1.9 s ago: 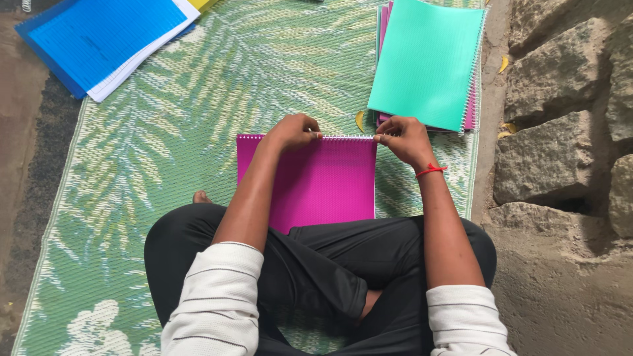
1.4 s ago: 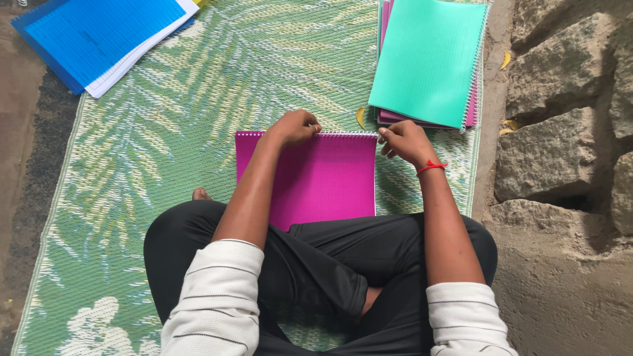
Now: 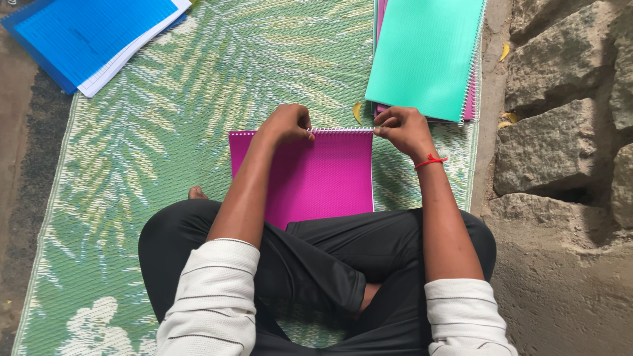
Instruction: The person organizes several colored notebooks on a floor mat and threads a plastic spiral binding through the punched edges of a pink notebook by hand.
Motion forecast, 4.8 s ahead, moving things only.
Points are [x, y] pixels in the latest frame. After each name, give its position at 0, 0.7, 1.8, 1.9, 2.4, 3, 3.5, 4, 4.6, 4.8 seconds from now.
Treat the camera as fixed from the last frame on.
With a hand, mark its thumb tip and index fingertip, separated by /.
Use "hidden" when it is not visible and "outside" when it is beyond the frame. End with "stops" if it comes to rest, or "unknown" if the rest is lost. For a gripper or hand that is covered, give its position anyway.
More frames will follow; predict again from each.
right hand: [377, 132]/[378, 122] [376, 126]/[379, 137] [375, 131]/[377, 120] [376, 131]/[377, 120] [381, 122]/[383, 132] [379, 131]/[381, 121] [379, 134]/[380, 126] [382, 133]/[382, 129] [380, 124]/[384, 136] [380, 127]/[384, 130]

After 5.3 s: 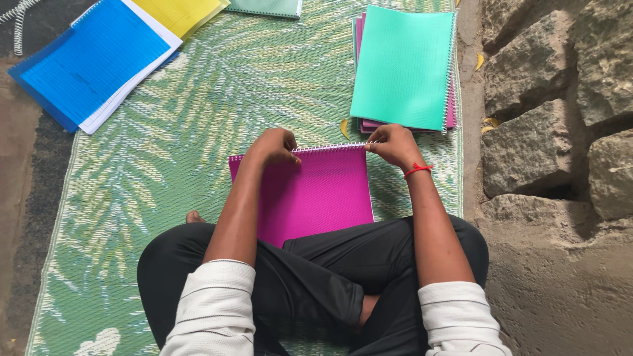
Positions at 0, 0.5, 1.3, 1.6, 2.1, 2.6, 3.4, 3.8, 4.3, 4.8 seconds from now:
left hand: [299, 162]/[293, 148] [304, 143]/[298, 148] [300, 157]/[296, 147] [304, 147]/[295, 146] [301, 141]/[290, 148] [300, 157]/[294, 147] [297, 156]/[290, 148] [295, 147]/[285, 147] [296, 144]/[285, 145] [292, 160]/[284, 152]
right hand: [366, 146]/[372, 143] [368, 136]/[373, 144] [370, 140]/[374, 139] [370, 143]/[373, 144] [371, 147]/[373, 144] [371, 143]/[373, 146] [378, 132]/[378, 143] [374, 142]/[375, 134] [373, 142]/[375, 133] [379, 141]/[376, 138]

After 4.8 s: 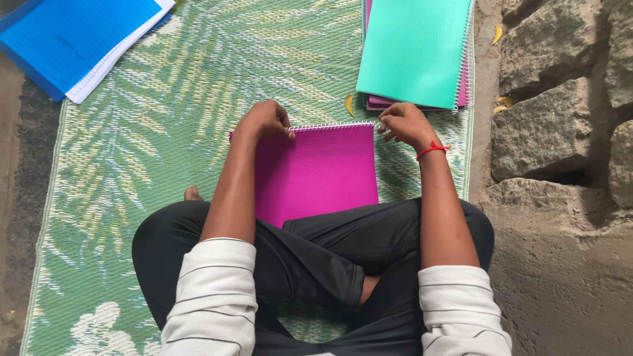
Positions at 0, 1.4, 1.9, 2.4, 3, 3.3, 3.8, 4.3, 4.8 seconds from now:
left hand: [292, 139]/[284, 130] [292, 130]/[279, 127] [292, 118]/[281, 106] [334, 206]/[359, 163] [333, 206]/[357, 161] [334, 199]/[356, 161] [344, 185]/[360, 161] [340, 196]/[362, 160] [337, 189]/[358, 160]

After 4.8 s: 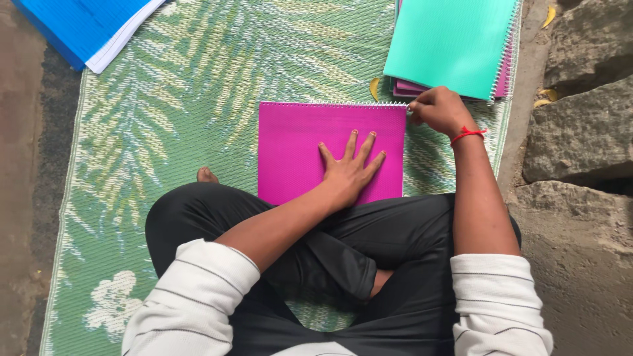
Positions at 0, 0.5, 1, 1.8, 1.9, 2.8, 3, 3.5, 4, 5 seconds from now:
left hand: [360, 181]/[385, 151] [361, 176]/[385, 149] [359, 177]/[384, 149] [360, 180]/[385, 150] [361, 177]/[386, 149] [360, 182]/[385, 153] [362, 176]/[389, 143] [312, 185]/[309, 120] [313, 151]/[310, 114] [313, 153]/[311, 123]
right hand: [410, 105]/[411, 110] [409, 103]/[410, 111] [405, 103]/[405, 97] [408, 98]/[410, 106] [409, 103]/[411, 107] [407, 106]/[407, 99] [408, 106]/[409, 108] [408, 111]/[410, 105] [409, 102]/[411, 103] [409, 100]/[410, 110]

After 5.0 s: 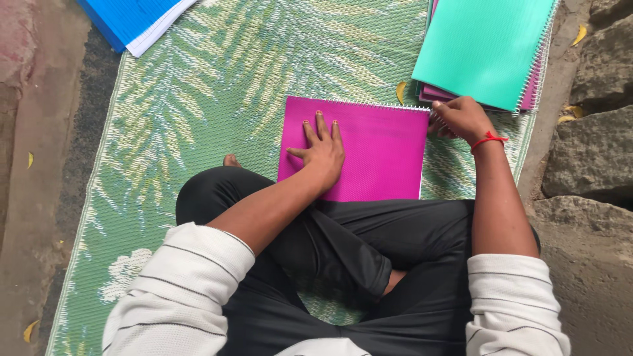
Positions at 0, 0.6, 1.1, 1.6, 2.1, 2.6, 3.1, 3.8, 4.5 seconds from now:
left hand: [334, 152]/[334, 122] [333, 154]/[331, 115] [333, 183]/[327, 110] [293, 101]/[296, 99] [309, 91]/[293, 90] [295, 104]/[293, 104] [294, 106]/[291, 99] [292, 112]/[293, 100] [309, 101]/[294, 96]
right hand: [433, 105]/[433, 116] [432, 105]/[432, 109] [430, 110]/[430, 113] [427, 118]/[429, 113] [424, 116]/[428, 118] [434, 113]/[433, 110] [432, 112]/[433, 114] [431, 117]/[433, 113] [436, 106]/[437, 118]

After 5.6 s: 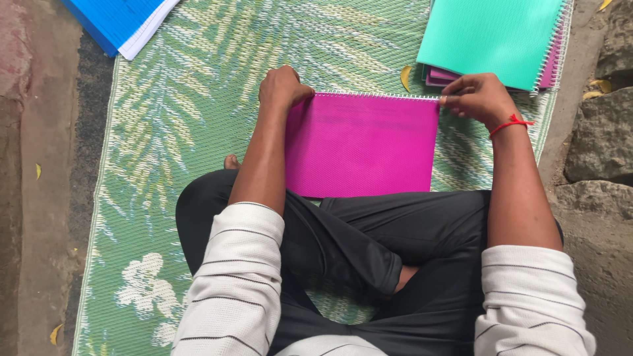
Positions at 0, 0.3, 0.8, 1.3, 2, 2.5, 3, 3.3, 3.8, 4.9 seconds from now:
right hand: [443, 97]/[446, 97] [446, 102]/[451, 99] [443, 95]/[447, 100] [447, 98]/[450, 107] [445, 109]/[445, 93] [452, 102]/[456, 109] [453, 107]/[455, 102] [453, 109]/[453, 97] stops

